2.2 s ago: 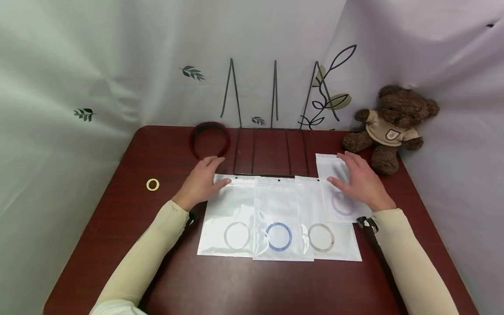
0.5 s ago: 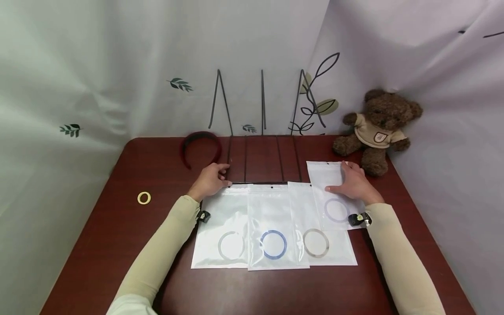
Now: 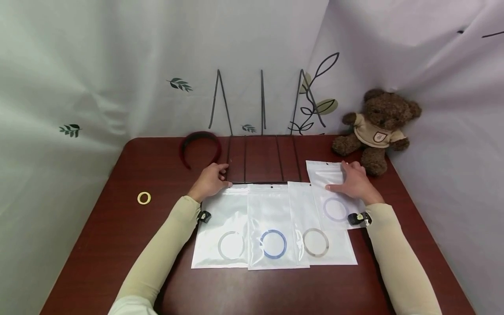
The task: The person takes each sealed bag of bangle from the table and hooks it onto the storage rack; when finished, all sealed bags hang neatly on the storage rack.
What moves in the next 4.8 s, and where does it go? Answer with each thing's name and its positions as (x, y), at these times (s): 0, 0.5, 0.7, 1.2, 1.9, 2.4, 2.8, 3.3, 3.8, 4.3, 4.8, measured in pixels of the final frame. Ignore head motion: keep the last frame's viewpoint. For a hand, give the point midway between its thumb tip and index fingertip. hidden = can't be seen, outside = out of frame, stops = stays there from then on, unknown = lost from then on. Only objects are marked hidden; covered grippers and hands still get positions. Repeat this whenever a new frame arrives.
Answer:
white sealed bag with purple bangle: (333, 195) (333, 196) (333, 195) (333, 195) (333, 195) (333, 195) (335, 196) (335, 195) (327, 165) (319, 151) (312, 148)
right hand: (335, 172) (337, 171) (337, 171) (335, 176) (337, 172) (339, 170) (343, 168) (356, 160) (357, 142) (349, 123) (341, 114)

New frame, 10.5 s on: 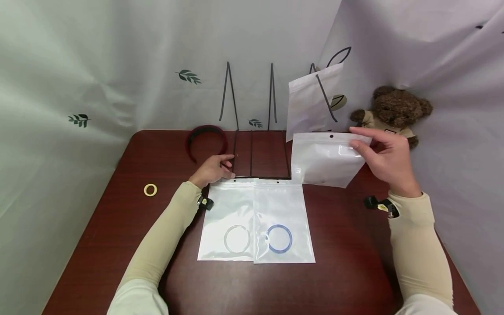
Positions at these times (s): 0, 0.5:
right hand: (353, 136) (359, 119)

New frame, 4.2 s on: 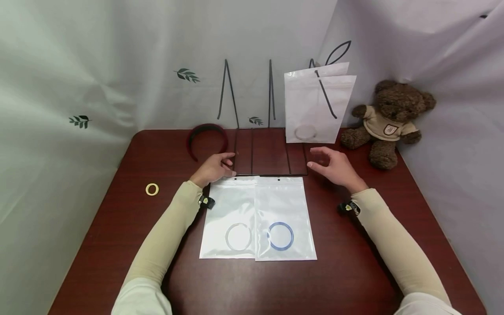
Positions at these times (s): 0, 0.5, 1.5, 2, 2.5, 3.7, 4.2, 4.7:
white sealed bag with blue bangle: (283, 217) (283, 217) (283, 217) (281, 218) (284, 219) (276, 201) (275, 186) (277, 162)
left hand: (231, 164) (231, 164) (247, 179) (254, 188) (251, 191) (249, 168) (248, 155) (246, 143)
right hand: (308, 157) (302, 165) stops

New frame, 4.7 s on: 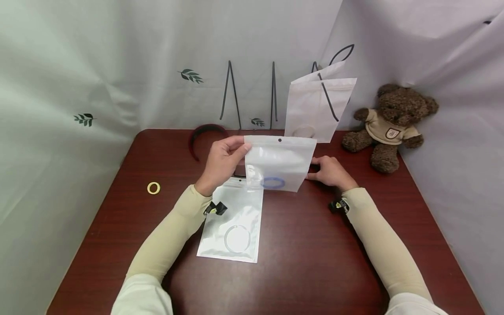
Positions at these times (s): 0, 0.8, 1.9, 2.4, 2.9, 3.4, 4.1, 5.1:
white sealed bag with blue bangle: (278, 164) (278, 148) (276, 130) (275, 114) stops
left hand: (248, 144) (244, 125) (244, 106) (246, 91) (245, 87) (244, 93) (233, 136) (221, 187)

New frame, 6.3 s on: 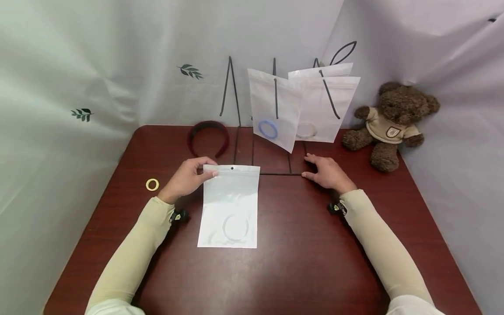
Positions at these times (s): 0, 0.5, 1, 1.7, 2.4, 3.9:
white sealed bag with pale white bangle: (229, 206) (227, 199) (226, 181) (225, 154) (223, 150) (228, 119)
left hand: (213, 172) (206, 164) (199, 151) (195, 126) (193, 118) (202, 89)

